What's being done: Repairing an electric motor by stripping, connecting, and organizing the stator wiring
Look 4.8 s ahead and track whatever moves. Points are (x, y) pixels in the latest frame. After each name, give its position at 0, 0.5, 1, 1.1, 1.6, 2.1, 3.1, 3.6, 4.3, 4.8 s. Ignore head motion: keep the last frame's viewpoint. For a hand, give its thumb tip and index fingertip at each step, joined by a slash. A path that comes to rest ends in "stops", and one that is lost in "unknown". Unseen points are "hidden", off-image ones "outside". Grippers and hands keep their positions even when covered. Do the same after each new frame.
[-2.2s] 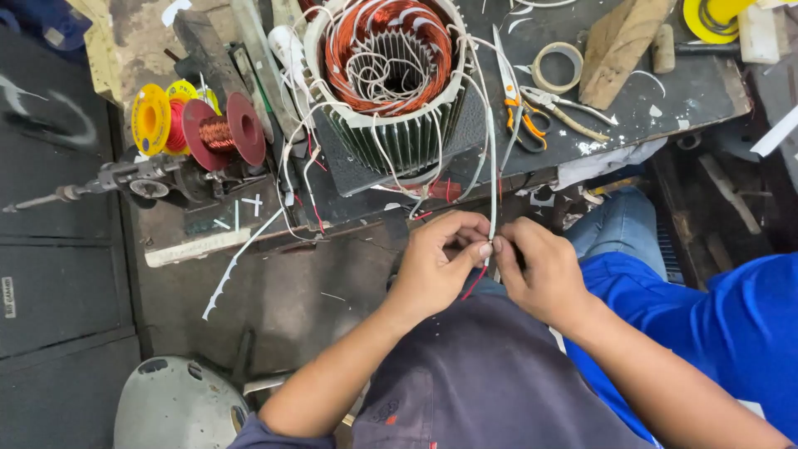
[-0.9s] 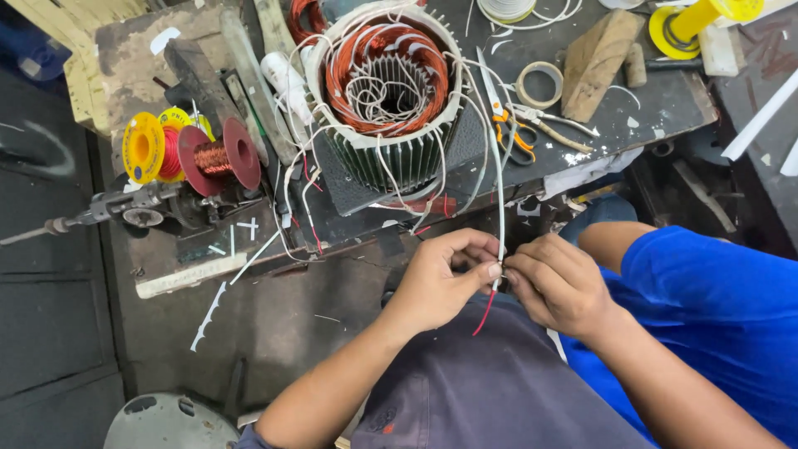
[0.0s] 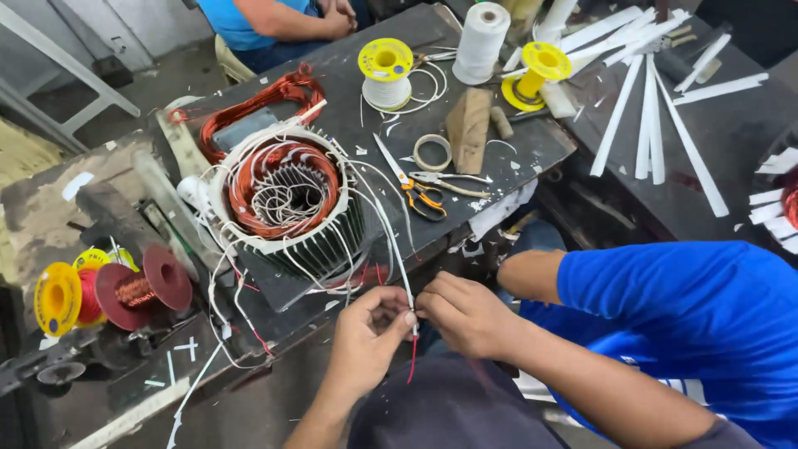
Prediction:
white-sleeved lead wire with red tip: (401, 268) (401, 270) (406, 273) (406, 274) (397, 263) (404, 272) (407, 260) (410, 265) (368, 268) (377, 265)
pliers with cream handles: (440, 181) (440, 181) (440, 181) (440, 181) (440, 181) (440, 181) (440, 181) (440, 181) (440, 181) (515, 175)
left hand: (415, 315)/(412, 304) (415, 316)/(415, 305) (417, 321)/(417, 310) (415, 322)/(414, 312) (410, 311)/(407, 301) (415, 318)/(414, 312) (411, 300)/(413, 290) (414, 310)/(415, 297) (374, 338)/(373, 313) (378, 337)/(380, 311)
right hand: (423, 310)/(420, 307) (431, 313)/(428, 294) (428, 323)/(428, 316) (422, 319)/(427, 322) (425, 308)/(422, 289) (420, 313)/(435, 324) (429, 303)/(424, 291) (454, 230)/(454, 238) (462, 215)/(460, 190) (502, 214)/(502, 203)

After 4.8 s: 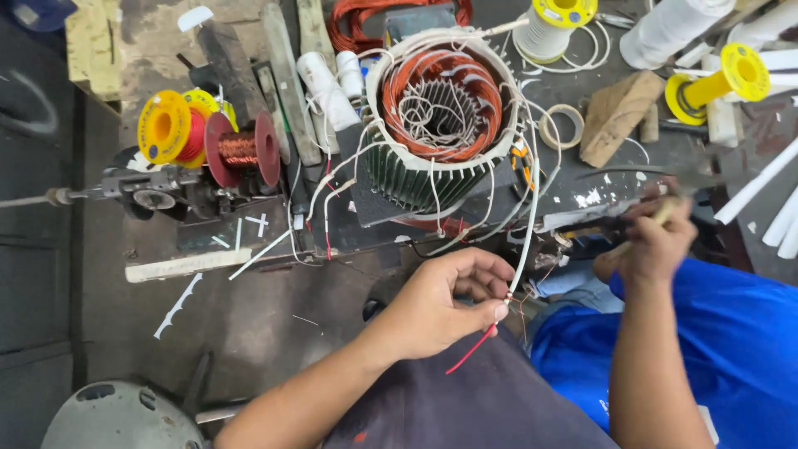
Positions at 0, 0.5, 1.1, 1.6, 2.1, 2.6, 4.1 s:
white-sleeved lead wire with red tip: (529, 234) (525, 249) (553, 237) (551, 232) (559, 237) (552, 238) (538, 234)
pliers with cream handles: (680, 193) (740, 347) (637, 304) (619, 300) (617, 306) (630, 320) (586, 154)
left hand: (503, 307)/(509, 282) (510, 313)/(515, 285) (542, 294)/(547, 270) (539, 288)/(538, 271) (531, 295)/(541, 285) (529, 292)/(536, 281) (514, 288)/(519, 273)
right hand: (631, 226)/(639, 216) (692, 379)/(665, 367) (705, 308)/(711, 332) (664, 317)/(678, 325) (678, 356)/(646, 346) (665, 355)/(624, 366) (525, 279)/(522, 297)

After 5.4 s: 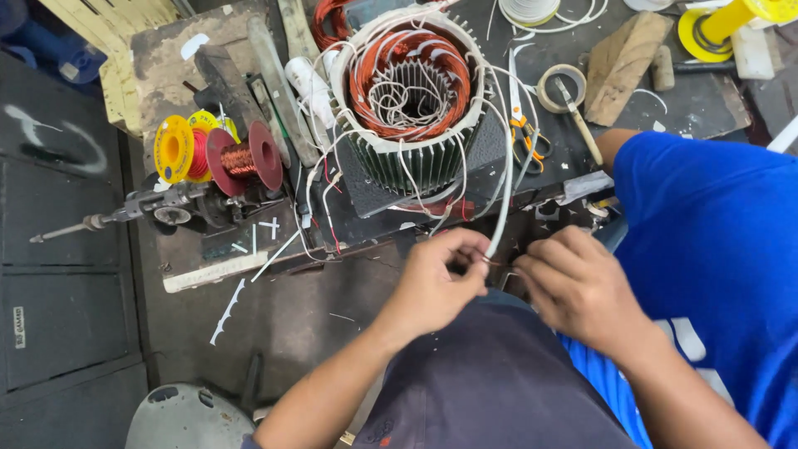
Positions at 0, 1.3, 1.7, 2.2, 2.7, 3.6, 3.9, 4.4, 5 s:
white-sleeved lead wire with red tip: (504, 210) (553, 164) (561, 168) (572, 157) (537, 161) (430, 182) (432, 175) stops
orange-handled scissors: (517, 121) (599, 304) (590, 273) (583, 241) (542, 147) (523, 144) stops
left hand: (486, 266)/(491, 250) (558, 214)/(555, 208) (564, 214)/(564, 206) (571, 205)/(568, 190) (549, 210)/(539, 193) (386, 255)/(385, 247) (385, 246)/(382, 240) (394, 236)/(392, 234) (387, 239)/(396, 248)
right hand: (518, 267)/(518, 270) (605, 367)/(578, 312) (593, 337)/(563, 286) (577, 302)/(556, 254) (536, 174)/(560, 157) (410, 266)/(403, 235) (414, 249)/(409, 231) (425, 239)/(423, 228) (429, 242)/(427, 235)

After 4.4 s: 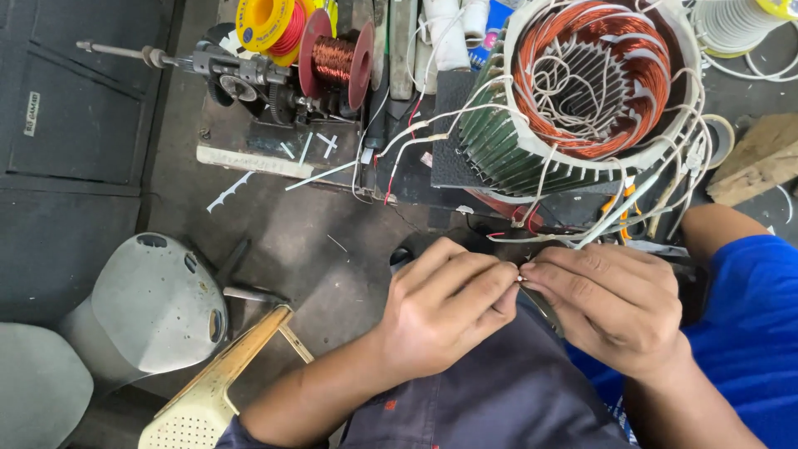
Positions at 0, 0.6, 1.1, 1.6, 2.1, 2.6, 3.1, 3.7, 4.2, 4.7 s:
white-sleeved lead wire with red tip: (596, 229) (593, 233) (600, 237) (631, 232) (712, 195) (615, 263) (601, 264) (602, 263) (596, 258) (611, 269)
white-sleeved lead wire with red tip: hidden hidden hidden hidden hidden (711, 268) (703, 273) (692, 256) (690, 258) (697, 272)
left hand: (513, 276)/(511, 273) (505, 277)/(507, 289) (513, 278)/(510, 288) (547, 311)/(544, 296) (523, 293)/(529, 266) (556, 299)/(577, 268) (548, 308)/(559, 307) (555, 315)/(562, 311) (559, 317)/(566, 317) (552, 318)/(570, 305)
right hand: (531, 284)/(534, 271) (535, 291)/(535, 280) (553, 300)/(556, 273) (589, 290)/(588, 275) (704, 215)/(762, 150) (683, 227)/(667, 220) (683, 227)/(657, 226) (637, 268)/(650, 239) (639, 257)/(647, 238) (676, 242)/(658, 226)

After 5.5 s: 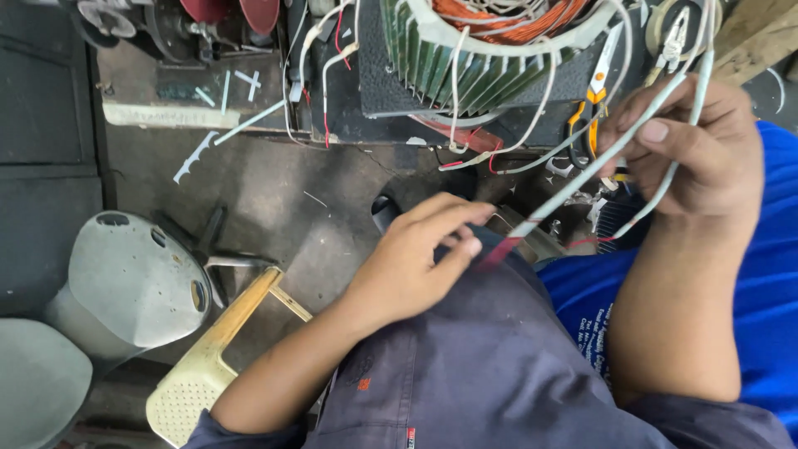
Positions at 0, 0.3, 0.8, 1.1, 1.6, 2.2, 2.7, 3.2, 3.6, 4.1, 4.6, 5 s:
white-sleeved lead wire with red tip: (586, 175) (622, 140) (650, 68) (583, 117) (583, 117) (583, 117) (570, 147) (593, 135) (609, 123) (625, 120) (626, 122) (587, 160)
white-sleeved lead wire with red tip: (673, 168) (692, 151) hidden hidden hidden hidden hidden hidden hidden hidden hidden hidden
roll of masking tape: (682, 27) (682, 27) (682, 27) (682, 27) (673, 15) outside outside (595, 182) (586, 164) (569, 151) stops
left hand: (473, 242)/(493, 215) (461, 219)/(474, 194) (441, 215)/(454, 194) (360, 228)/(359, 225) (399, 231)/(408, 210) (582, 178)/(563, 102) (557, 197)/(558, 161) (532, 174)/(547, 146) (531, 172)/(551, 144) (541, 181)/(565, 157) (547, 177)/(561, 160) (539, 177)/(557, 163)
right hand: (645, 135)/(629, 121) (640, 121)/(644, 111) (656, 99)/(653, 66) (682, 71)/(688, 61) (651, 31)/(667, 3) outside outside (610, 193)/(603, 208) (604, 161)/(598, 177) (587, 153)/(590, 178) (594, 162)/(592, 147) (585, 153)/(588, 139)

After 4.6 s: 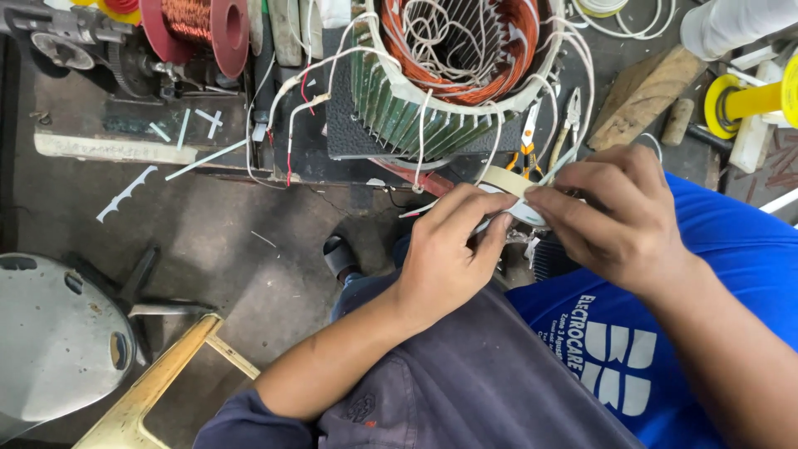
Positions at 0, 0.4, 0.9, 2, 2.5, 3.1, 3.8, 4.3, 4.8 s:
white-sleeved lead wire with red tip: (555, 171) (524, 202) (526, 202) (557, 182) (549, 182) (547, 185) (539, 166) (511, 175) (511, 175)
roll of masking tape: (514, 193) (512, 191) (509, 191) (545, 210) (559, 219) (564, 222) (659, 123) (577, 80) (597, 88)
left hand: (502, 213)/(513, 199) (496, 212)/(510, 201) (507, 221)/(510, 219) (528, 225)/(520, 210) (538, 207)/(537, 201) (538, 205)/(539, 202) (510, 187)/(512, 194) (394, 277)/(390, 257) (315, 302)/(318, 307)
right hand: (537, 201)/(535, 189) (529, 194)/(530, 183) (509, 182)/(511, 154) (558, 222)/(551, 203) (549, 222)/(546, 197) (550, 212)/(556, 209) (665, 87)/(667, 83) (576, 96)/(588, 86) (608, 140)/(610, 139)

